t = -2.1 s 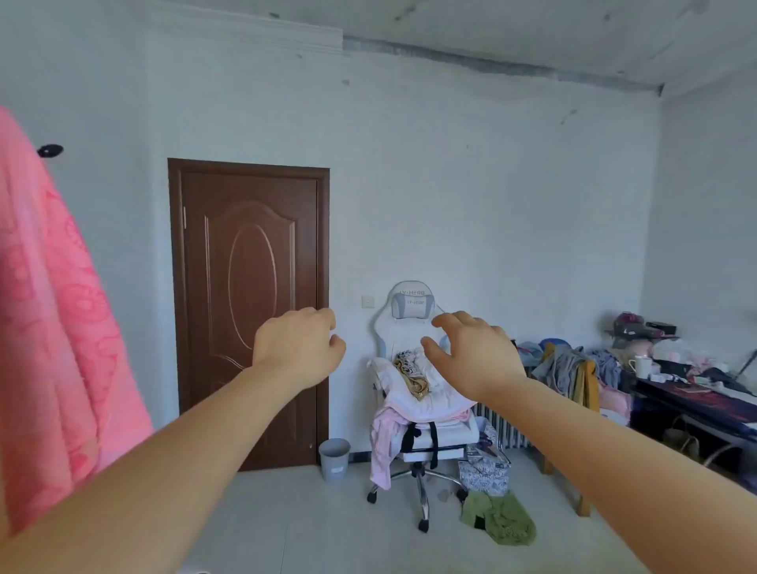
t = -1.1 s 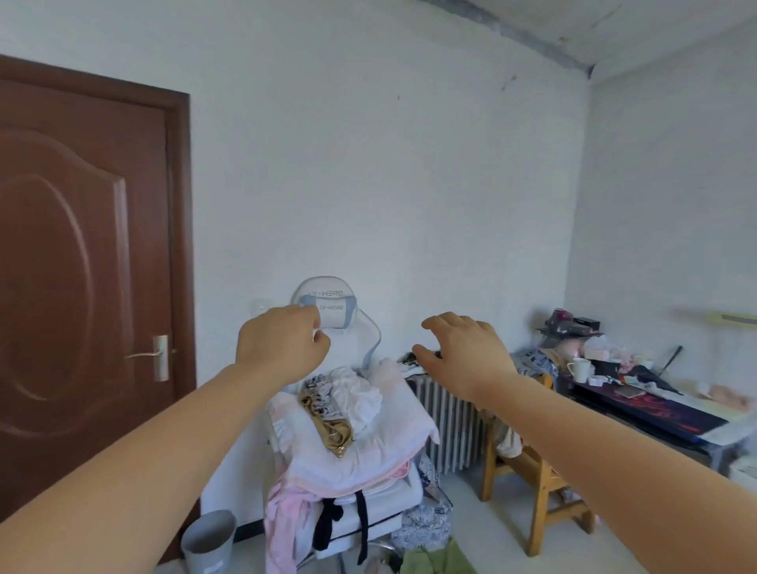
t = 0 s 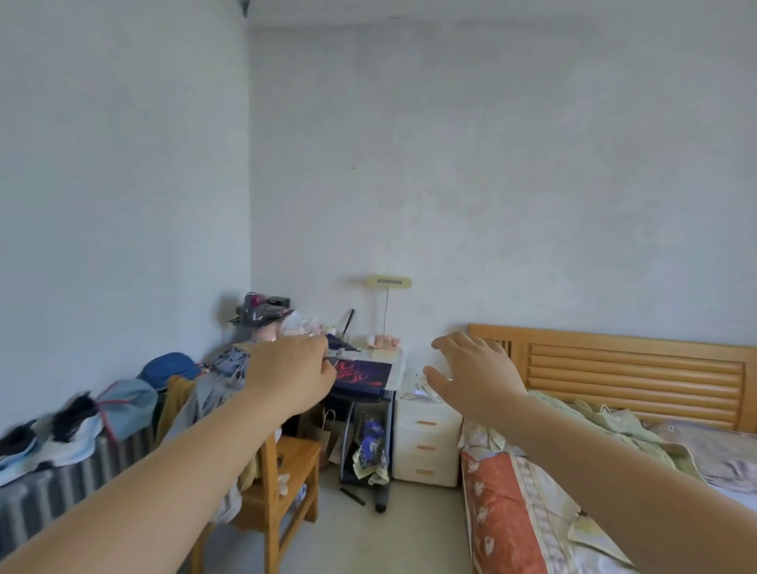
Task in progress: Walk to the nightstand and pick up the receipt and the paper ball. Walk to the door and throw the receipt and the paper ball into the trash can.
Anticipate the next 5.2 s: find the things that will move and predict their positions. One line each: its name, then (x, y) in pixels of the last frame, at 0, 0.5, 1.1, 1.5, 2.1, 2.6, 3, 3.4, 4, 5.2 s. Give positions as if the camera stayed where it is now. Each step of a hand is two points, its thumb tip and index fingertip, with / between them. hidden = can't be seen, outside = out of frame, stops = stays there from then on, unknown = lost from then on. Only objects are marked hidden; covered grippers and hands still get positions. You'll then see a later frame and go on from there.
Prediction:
printed paper receipt: hidden (422, 394) (422, 394) (422, 394) (422, 394) (422, 394) (422, 394) (424, 401) (424, 384) (342, 304)
crumpled white paper ball: hidden hidden hidden (432, 395) (432, 395) (432, 395) (432, 395) (433, 394) (438, 384) (353, 298)
left hand: (327, 355)/(322, 355) (386, 323)/(383, 326) (416, 300)/(413, 302) (432, 291)/(430, 292) (432, 304)/(430, 306) (423, 343)/(421, 346) (422, 384)/(417, 382) (422, 393)/(416, 394) (420, 378)/(416, 380) (340, 300)/(334, 304)
right hand: (425, 362)/(431, 338) (447, 330)/(451, 318) (451, 302)/(456, 296) (462, 292)/(465, 287) (456, 303)/(458, 299) (444, 346)/(444, 345) (438, 378)/(438, 377) (433, 391)/(432, 387) (436, 378)/(434, 377) (359, 299)/(356, 295)

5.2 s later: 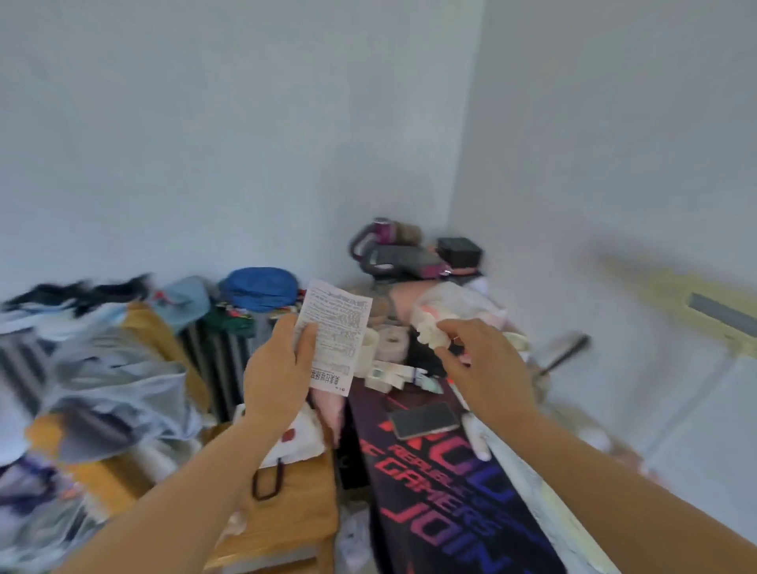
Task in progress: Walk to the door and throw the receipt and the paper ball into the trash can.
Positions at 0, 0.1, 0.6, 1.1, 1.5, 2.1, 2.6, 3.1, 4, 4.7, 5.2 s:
printed paper receipt: (332, 337) (251, 330) outside hidden hidden hidden hidden outside outside outside hidden
crumpled white paper ball: (431, 331) (356, 318) outside hidden hidden hidden outside outside outside outside outside
left hand: (310, 322)/(304, 322) (219, 318)/(215, 322) outside unknown
right hand: (439, 348)/(438, 329) (363, 335)/(362, 314) outside unknown

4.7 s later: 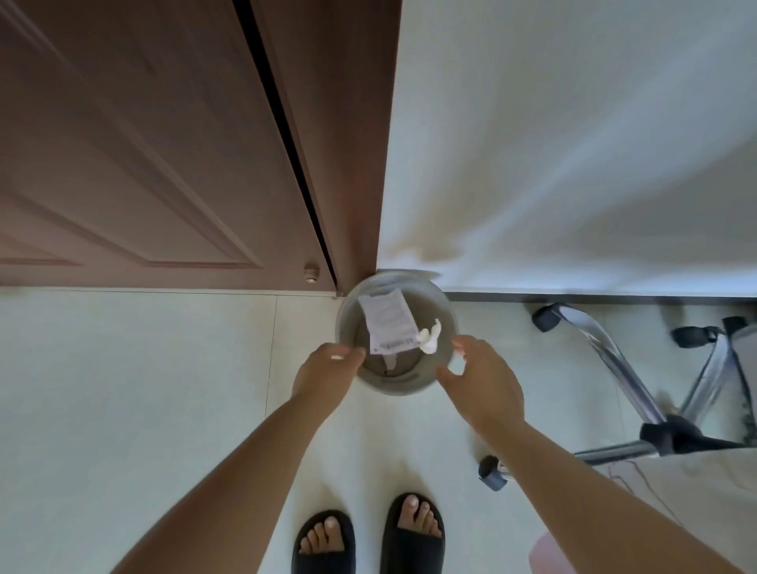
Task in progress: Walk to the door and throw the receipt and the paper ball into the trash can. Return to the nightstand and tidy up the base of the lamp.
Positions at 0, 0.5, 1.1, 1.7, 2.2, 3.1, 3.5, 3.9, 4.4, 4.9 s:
left hand: (364, 348)/(356, 354) (274, 279)/(232, 204) unknown
right hand: (443, 355)/(450, 339) (666, 299)/(675, 215) unknown

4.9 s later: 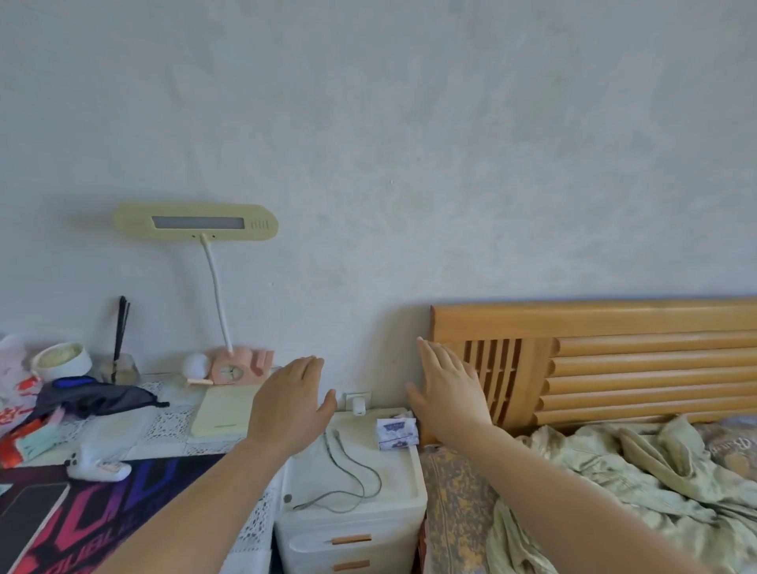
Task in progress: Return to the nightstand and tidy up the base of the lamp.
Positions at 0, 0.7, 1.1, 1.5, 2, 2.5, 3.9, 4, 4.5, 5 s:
small clear plastic piece: hidden hidden hidden hidden (405, 469) (365, 399) (178, 397) (178, 397) (181, 393) (187, 388)
left hand: (333, 385)/(320, 354) (378, 449)/(365, 441) (384, 477)/(375, 473) (385, 483)/(377, 473) (378, 482)/(368, 469) (349, 418)/(338, 400) (185, 448)/(173, 437) (185, 447)/(173, 437) (186, 447)/(174, 437) (228, 428)/(216, 416)
right hand: (409, 376)/(420, 331) (419, 443)/(426, 421) (401, 483)/(409, 463) (394, 482)/(407, 469) (399, 475)/(409, 465) (365, 416)/(370, 404) (188, 410)/(189, 394) (189, 409)/(189, 394) (195, 404)/(193, 390) (262, 411)/(266, 396)

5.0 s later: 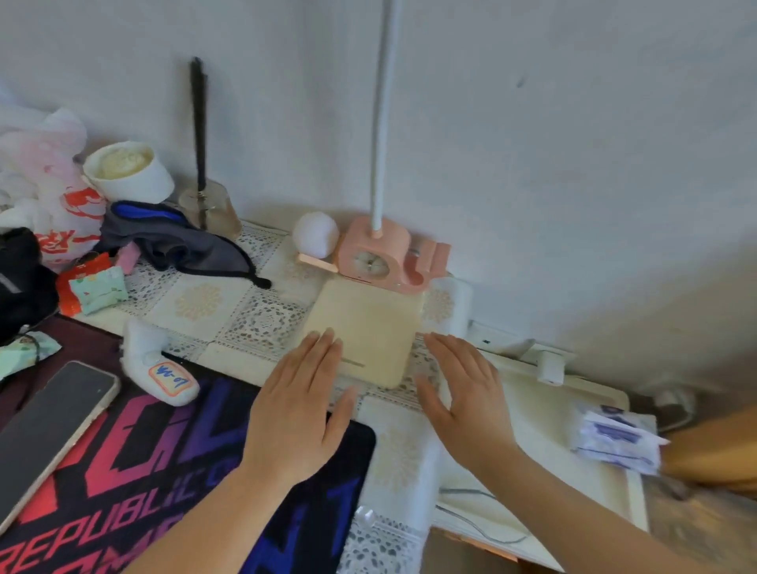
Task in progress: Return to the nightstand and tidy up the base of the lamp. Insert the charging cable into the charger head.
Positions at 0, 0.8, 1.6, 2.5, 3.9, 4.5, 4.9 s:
gray charging cable: (467, 492) (467, 492) (506, 556) (530, 555) (552, 518) (559, 507) (583, 506)
left hand: (352, 385)/(334, 344) (543, 469)/(508, 423) (505, 450)/(483, 428) (552, 361)/(547, 373) (559, 367)/(557, 376) (553, 366)/(542, 375) (547, 413)/(528, 391)
right hand: (419, 374)/(425, 336) (560, 456)/(576, 421) (504, 386)/(511, 388) (550, 396)/(559, 396) (549, 384)/(559, 384) (553, 385)/(557, 381) (539, 408)/(544, 377)

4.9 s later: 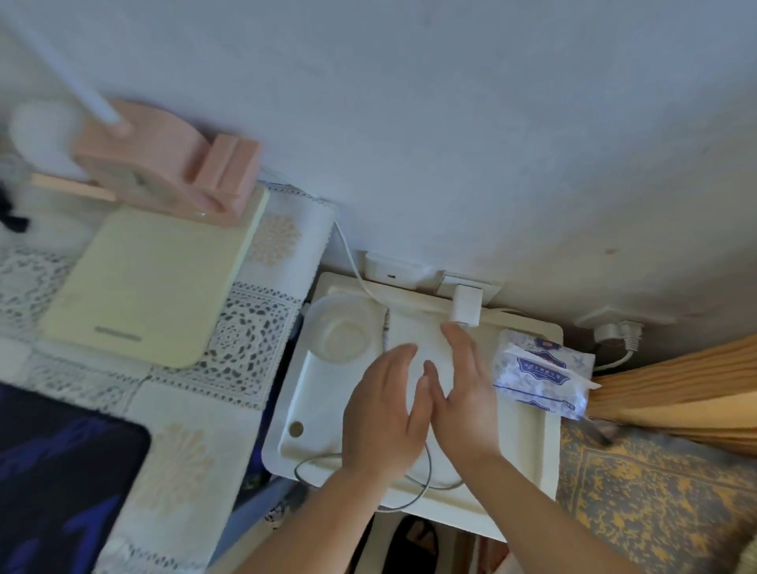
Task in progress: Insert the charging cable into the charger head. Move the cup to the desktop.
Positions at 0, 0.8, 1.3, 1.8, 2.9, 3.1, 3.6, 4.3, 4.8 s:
translucent plastic cup: (338, 329) (345, 332) (402, 327) (265, 215) outside outside outside outside outside
left hand: (426, 377)/(417, 344) (371, 358)/(318, 313) (434, 367)/(375, 299) (313, 279)/(217, 158) outside outside outside outside (92, 321)/outside
right hand: (431, 364)/(440, 324) (347, 370)/(370, 322) (474, 331)/(429, 341) (421, 242)/(351, 268) (30, 247)/(13, 259) (33, 258)/(30, 260) (6, 262)/(14, 262) outside/(1, 265) (381, 368)/(379, 315)

